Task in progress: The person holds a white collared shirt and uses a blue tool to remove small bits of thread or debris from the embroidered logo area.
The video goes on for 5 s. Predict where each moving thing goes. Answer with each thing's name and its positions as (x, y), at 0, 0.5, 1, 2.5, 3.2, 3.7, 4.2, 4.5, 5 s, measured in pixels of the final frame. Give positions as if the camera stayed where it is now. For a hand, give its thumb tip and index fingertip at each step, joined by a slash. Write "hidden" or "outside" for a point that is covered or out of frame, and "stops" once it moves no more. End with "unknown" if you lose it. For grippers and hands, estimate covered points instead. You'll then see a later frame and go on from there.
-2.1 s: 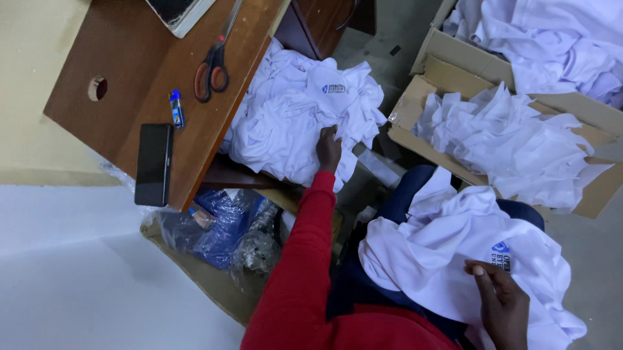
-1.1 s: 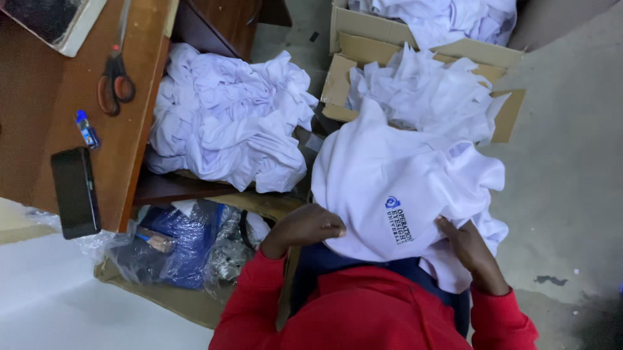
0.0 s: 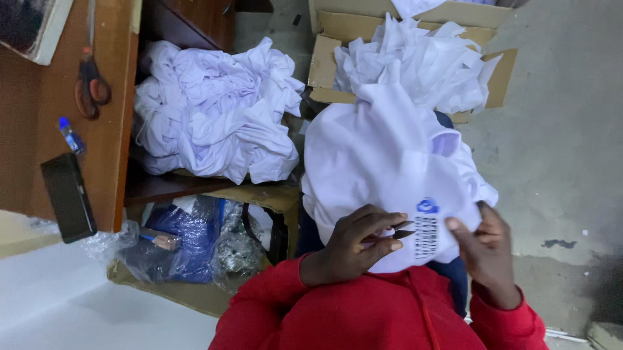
white shirt with embroidered logo: (394, 180) (373, 173) (419, 175) (407, 174) (409, 175) stops
small thread snips: (397, 230) (404, 189) (423, 287) (406, 203) (419, 211) (417, 213) (410, 214) (411, 215) (417, 211)
left hand: (400, 243)/(403, 217) (407, 191)/(410, 187) (411, 275)/(425, 275) (406, 212)/(417, 181) (418, 217)/(424, 197) (417, 220)/(424, 198) (414, 216)/(420, 208) (412, 217)/(418, 210) (418, 222)/(421, 206)
right hand: (449, 223)/(453, 215) (390, 274)/(374, 245) (510, 174)/(495, 167) (449, 196)/(447, 172) (446, 196)/(449, 174) (445, 198)/(449, 171) (444, 201)/(449, 175) stops

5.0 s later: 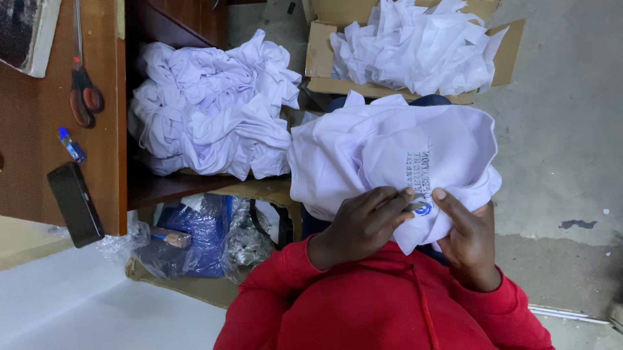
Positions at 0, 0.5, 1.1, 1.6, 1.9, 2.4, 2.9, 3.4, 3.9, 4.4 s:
white shirt with embroidered logo: (401, 170) (404, 165) (394, 183) (387, 189) (394, 169) (392, 172) stops
small thread snips: (411, 203) (407, 228) (375, 184) (350, 150) (409, 206) stops
left hand: (412, 214)/(414, 198) (431, 259)/(424, 196) (376, 225)/(394, 216) (378, 159)/(349, 125) (410, 221)/(418, 188) (410, 219)/(415, 189) (409, 216)/(417, 186) stops
right hand: (435, 191)/(442, 161) (453, 176)/(445, 157) (418, 243)/(442, 169) (433, 181)/(410, 166) (441, 171)/(427, 158) (447, 173)/(436, 163) (450, 176)/(437, 166) (448, 175)/(434, 168) (446, 174)/(431, 165) (445, 172)/(432, 163)

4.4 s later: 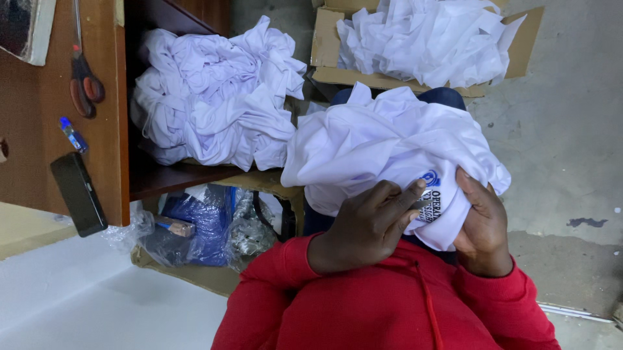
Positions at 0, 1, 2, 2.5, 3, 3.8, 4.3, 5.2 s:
small thread snips: (415, 203) (417, 203) (416, 199) (410, 195) (423, 201) (428, 198) (414, 198) (424, 211)
left hand: (415, 213)/(427, 185) (415, 214)/(428, 185) (412, 198)/(426, 185) (418, 196)/(415, 200) (414, 191)/(428, 188) (418, 194)/(427, 189) (420, 194)/(426, 186) (419, 197)/(426, 194)
right hand: (457, 167)/(443, 158) (459, 171)/(440, 159) (451, 172)/(438, 166) (452, 163)/(437, 163) (456, 174)/(447, 170) (455, 179)/(446, 176) (456, 170)/(446, 168) (432, 222)/(454, 180)

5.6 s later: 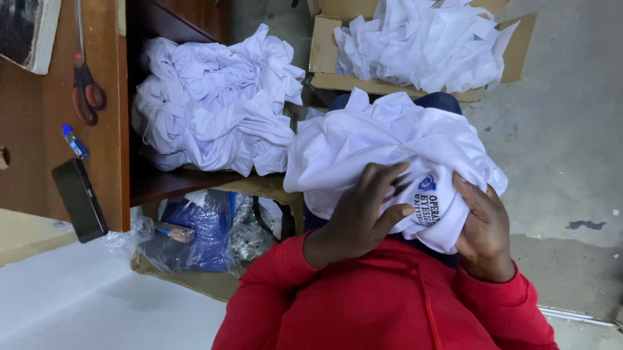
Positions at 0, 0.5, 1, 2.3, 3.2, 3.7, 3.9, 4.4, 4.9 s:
small thread snips: (399, 185) (413, 207) (416, 207) (420, 207) (415, 199) (414, 208) stops
left hand: (411, 209)/(407, 165) (416, 211)/(418, 189) (415, 217)/(417, 190) (414, 217)/(424, 190) (416, 208)/(420, 178) (411, 216)/(416, 187) (412, 216)/(416, 186) (421, 215)/(413, 185) (414, 211)/(410, 184)
right hand: (457, 177)/(443, 155) (457, 181)/(448, 160) (462, 179)/(455, 152) (466, 180)/(450, 153) (470, 177)/(454, 148) (481, 173)/(453, 149) (481, 178)/(457, 150) (481, 179)/(461, 151) (481, 178)/(454, 153)

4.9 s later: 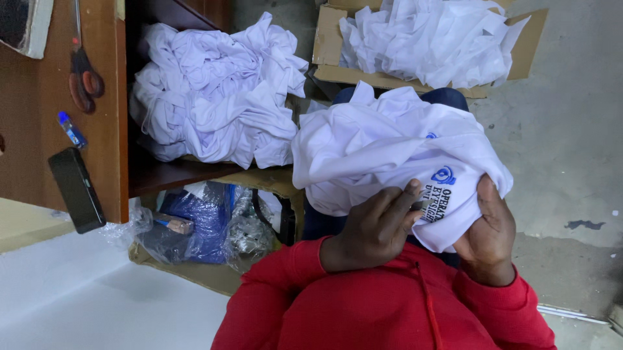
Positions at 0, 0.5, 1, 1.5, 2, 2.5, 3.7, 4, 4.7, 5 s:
left hand: (418, 212)/(416, 184) (418, 214)/(420, 182) (417, 205)/(416, 178) (417, 204)/(421, 180) (417, 214)/(422, 185) (419, 217)/(423, 186) (417, 211)/(427, 190) (418, 212)/(422, 189) stops
right hand: (487, 179)/(459, 152) (490, 181)/(460, 149) (490, 178)/(456, 148) (490, 179)/(467, 154) (490, 174)/(464, 148) (488, 180)/(468, 152) (486, 182)/(464, 149) (482, 183)/(463, 151) (485, 174)/(468, 154) (485, 176)/(470, 159)

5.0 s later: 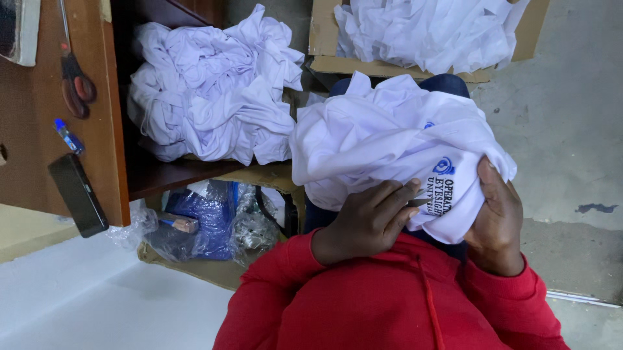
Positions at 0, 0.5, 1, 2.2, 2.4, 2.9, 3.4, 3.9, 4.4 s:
left hand: (412, 209)/(419, 181) (416, 207)/(419, 179) (416, 200)/(423, 180) (418, 213)/(425, 183) (420, 213)/(426, 184) (419, 213)/(425, 185) (417, 215)/(420, 186) (419, 220)/(420, 194) (422, 221)/(424, 193)
right hand: (486, 163)/(472, 146) (446, 204)/(488, 163) (445, 205)/(486, 162) (453, 171)/(448, 152) (454, 170)/(449, 152) (452, 171)/(446, 156) (451, 173)/(442, 167) (459, 168)/(450, 157) (460, 167)/(451, 163)

